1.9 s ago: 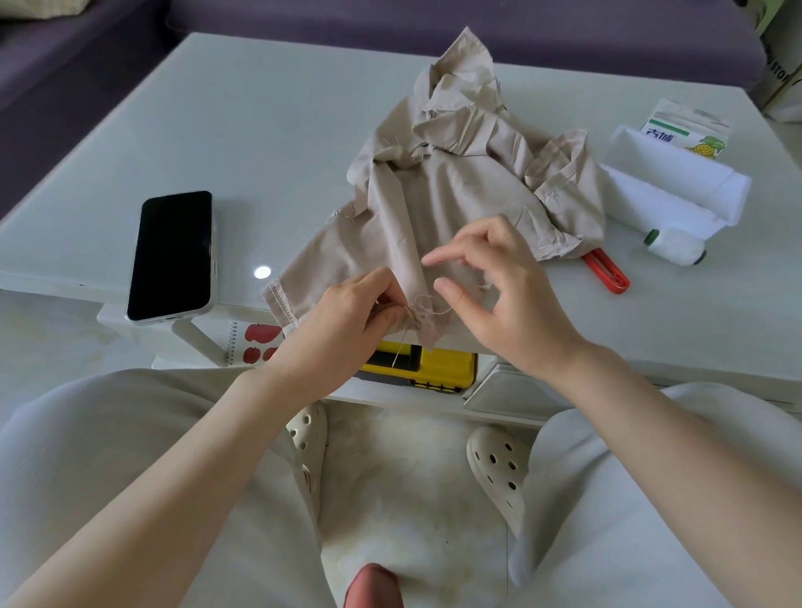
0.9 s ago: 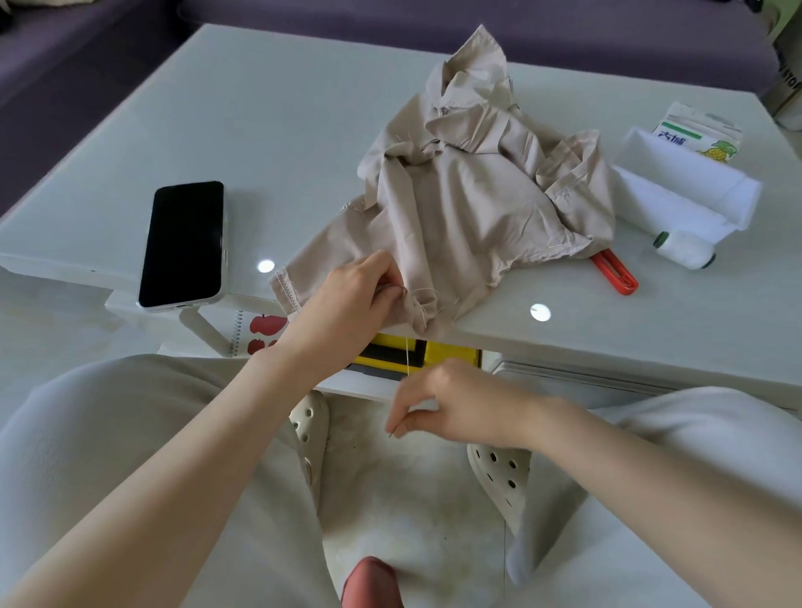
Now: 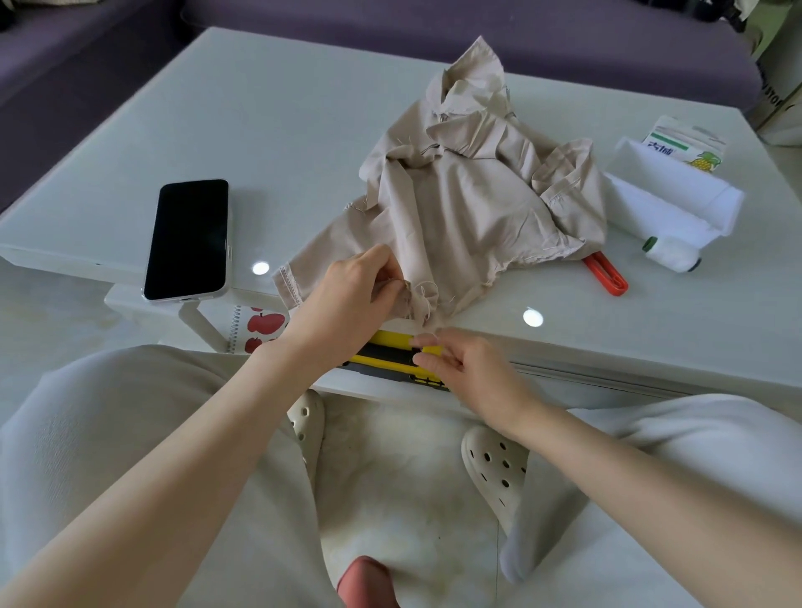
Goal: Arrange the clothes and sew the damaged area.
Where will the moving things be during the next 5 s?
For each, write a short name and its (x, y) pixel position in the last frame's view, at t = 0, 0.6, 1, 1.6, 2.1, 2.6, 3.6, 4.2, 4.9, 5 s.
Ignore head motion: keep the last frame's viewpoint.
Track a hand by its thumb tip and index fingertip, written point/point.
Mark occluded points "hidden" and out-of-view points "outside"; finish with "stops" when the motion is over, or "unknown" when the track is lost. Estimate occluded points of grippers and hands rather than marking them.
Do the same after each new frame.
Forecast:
sewing needle with white thread: (432, 351) (435, 443) (433, 338) (400, 363) (398, 363) (482, 287) (445, 303) (426, 334) (435, 283) (431, 286)
left hand: (396, 276)/(397, 283) (390, 264)/(391, 270) (414, 280)/(409, 287) (405, 265)/(403, 273) (399, 264)/(398, 268) (387, 254)/(387, 262) (413, 283)/(414, 294) (394, 261)/(394, 274) (406, 281)/(410, 292) (408, 283)/(412, 294)
right hand: (413, 350)/(405, 355) (442, 437)/(427, 435) (408, 343)/(412, 315) (396, 361)/(389, 372) (392, 366)/(387, 347) (476, 284)/(478, 291) (411, 319)/(441, 307) (425, 338)/(433, 351) (463, 276)/(437, 276) (449, 289)/(430, 285)

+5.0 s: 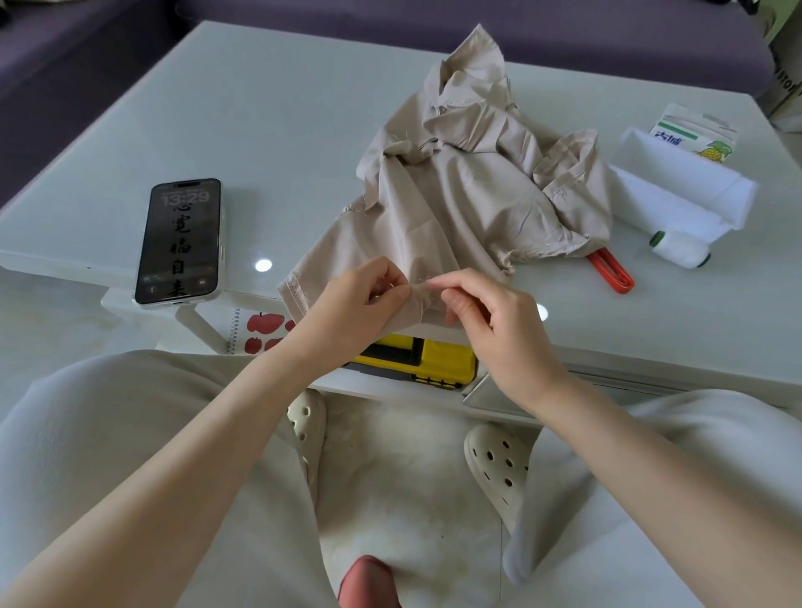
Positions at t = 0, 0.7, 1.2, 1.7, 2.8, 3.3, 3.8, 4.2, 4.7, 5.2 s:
sewing needle with white thread: (429, 287) (428, 307) (427, 299) (422, 293) (451, 275) (472, 277) (495, 277) (509, 255) (455, 295) (471, 290)
left hand: (405, 284)/(408, 296) (410, 286)/(411, 297) (422, 298)/(424, 305) (410, 277)/(414, 282) (432, 311)/(441, 318) (447, 342)/(431, 334) (453, 280)/(460, 313) (435, 262)/(450, 296) (443, 283)/(453, 316) (426, 336)/(409, 323)
right hand: (447, 290)/(427, 286) (432, 310)/(444, 323) (429, 310)/(436, 323) (432, 310)/(424, 290) (440, 287)/(432, 297) (484, 250)/(470, 259) (504, 253)/(490, 266) (509, 250)/(492, 265) (456, 276)/(447, 316) (461, 278)/(463, 293)

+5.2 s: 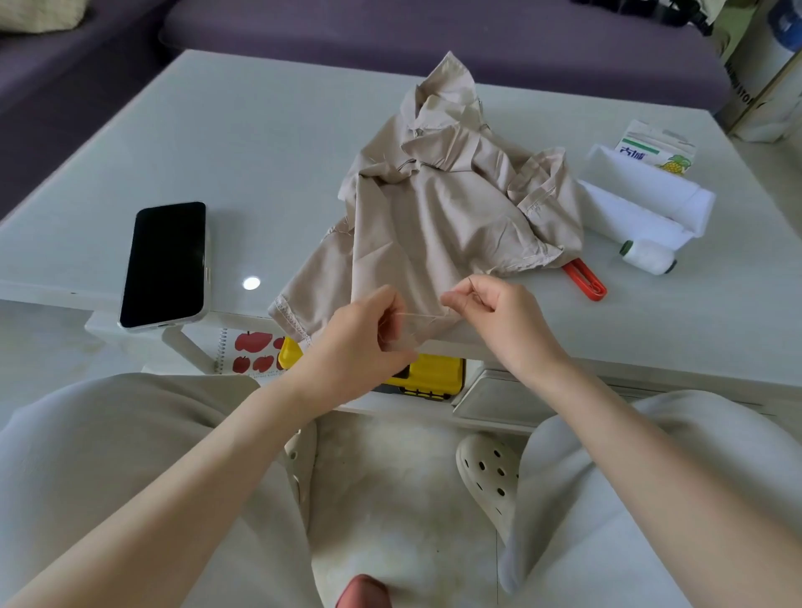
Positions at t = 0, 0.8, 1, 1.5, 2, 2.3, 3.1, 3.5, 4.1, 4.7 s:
sewing needle with white thread: (451, 302) (481, 268) (466, 272) (421, 318) (444, 321) (453, 325) (407, 347) (410, 326) (399, 352) (396, 358)
left hand: (409, 349)/(391, 337) (328, 339)/(370, 325) (345, 346)/(371, 347) (358, 320)/(354, 321) (359, 373)/(359, 378) (360, 385)/(364, 384) (366, 398)/(360, 387) (366, 383)/(363, 387) (366, 375)/(364, 380) (377, 358)/(364, 367)
right hand: (441, 292)/(444, 306) (468, 282)/(474, 279) (460, 268)/(471, 280) (410, 352)/(418, 324) (443, 321)/(444, 328) (447, 324)/(418, 310) (422, 342)/(416, 345) (427, 321)/(423, 327) (412, 341)/(411, 346) (406, 350)/(404, 352)

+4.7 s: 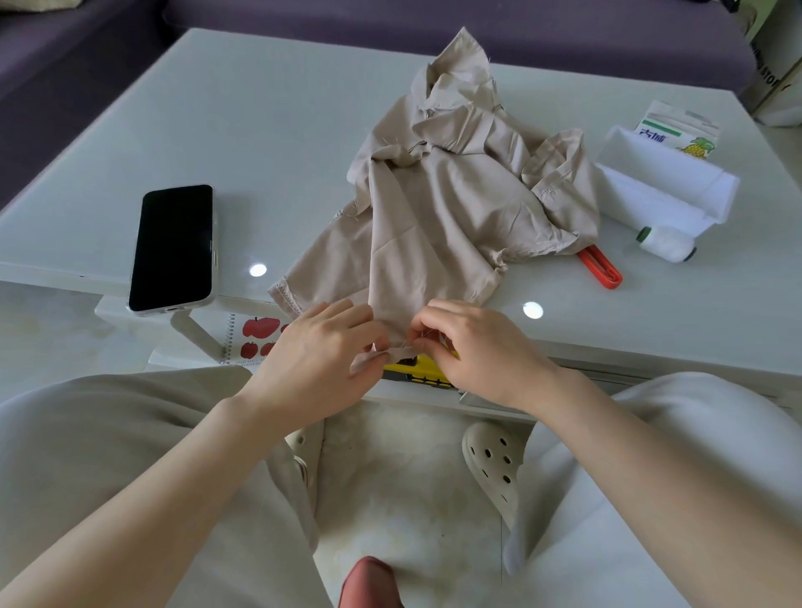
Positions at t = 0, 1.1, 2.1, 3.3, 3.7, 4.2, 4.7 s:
sewing needle with white thread: (406, 345) (416, 323) (395, 321) (457, 433) (490, 455) (454, 448) (445, 314)
left hand: (386, 345)/(374, 353) (399, 335)/(400, 345) (393, 311)/(396, 325) (368, 282)/(373, 294) (363, 279)/(369, 289) (365, 277)/(373, 290) (394, 311)/(386, 322)
right hand: (416, 337)/(414, 339) (421, 306)/(409, 309) (400, 326)/(392, 315) (450, 447)/(453, 464) (497, 486)/(504, 500) (449, 444)/(451, 462) (457, 311)/(440, 312)

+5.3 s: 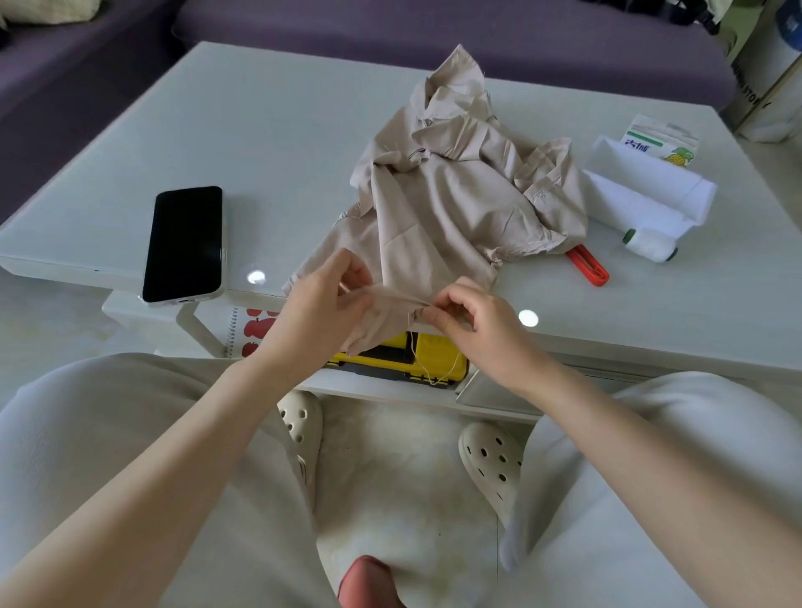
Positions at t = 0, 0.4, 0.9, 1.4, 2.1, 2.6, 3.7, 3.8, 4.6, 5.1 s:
sewing needle with white thread: (424, 312) (429, 297) (426, 316) (419, 293) (423, 298) (425, 305) (416, 325) (417, 326) (432, 297) (434, 289)
left hand: (363, 287)/(370, 285) (402, 304)/(388, 318) (384, 287)/(381, 295) (396, 291)/(406, 290) (379, 273)/(377, 290) (390, 255)/(370, 280) (373, 263)/(390, 266) (407, 280)/(401, 276) (389, 292)/(374, 308) (385, 281)/(378, 297)
right hand: (419, 312)/(429, 320) (433, 296)/(441, 310) (430, 317)/(439, 317) (410, 289)/(409, 285) (392, 278)/(397, 265) (402, 281)/(407, 296) (392, 293)/(402, 315) (396, 292)/(399, 310) (436, 277)/(403, 270) (453, 271)/(421, 261)

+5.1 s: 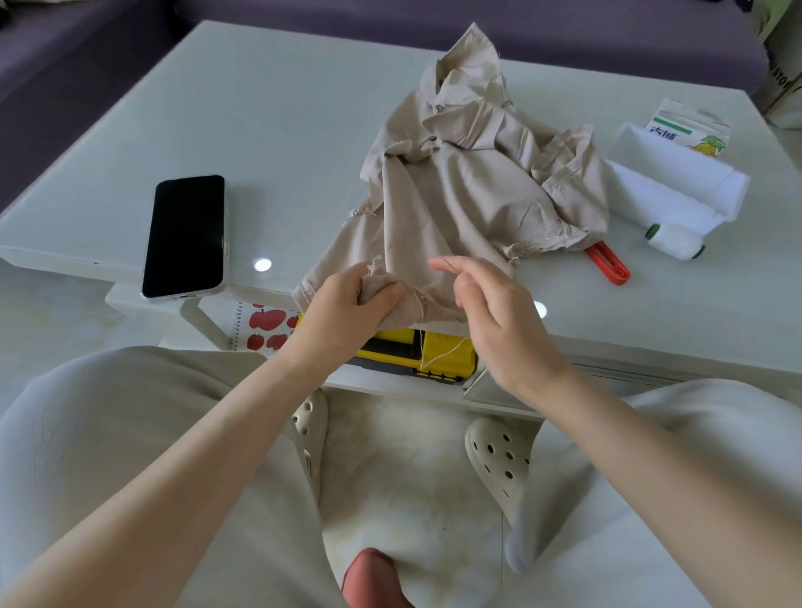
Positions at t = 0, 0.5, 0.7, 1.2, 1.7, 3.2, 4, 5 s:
sewing needle with white thread: (445, 288) (420, 308) (418, 304) (420, 302) (419, 288) (438, 306) (448, 275) (489, 306)
left hand: (393, 279)/(386, 295) (393, 274)/(384, 285) (394, 275)/(384, 287) (402, 284)/(397, 299) (406, 282)/(389, 298) (412, 281)/(404, 295) (421, 290)/(417, 301) (418, 304)/(413, 312)
right hand: (465, 270)/(431, 258) (430, 303)/(438, 321) (428, 306)/(438, 323) (424, 304)/(435, 318) (424, 287)/(423, 306) (441, 259)/(425, 301) (450, 259)/(449, 265) (485, 304)/(481, 316)

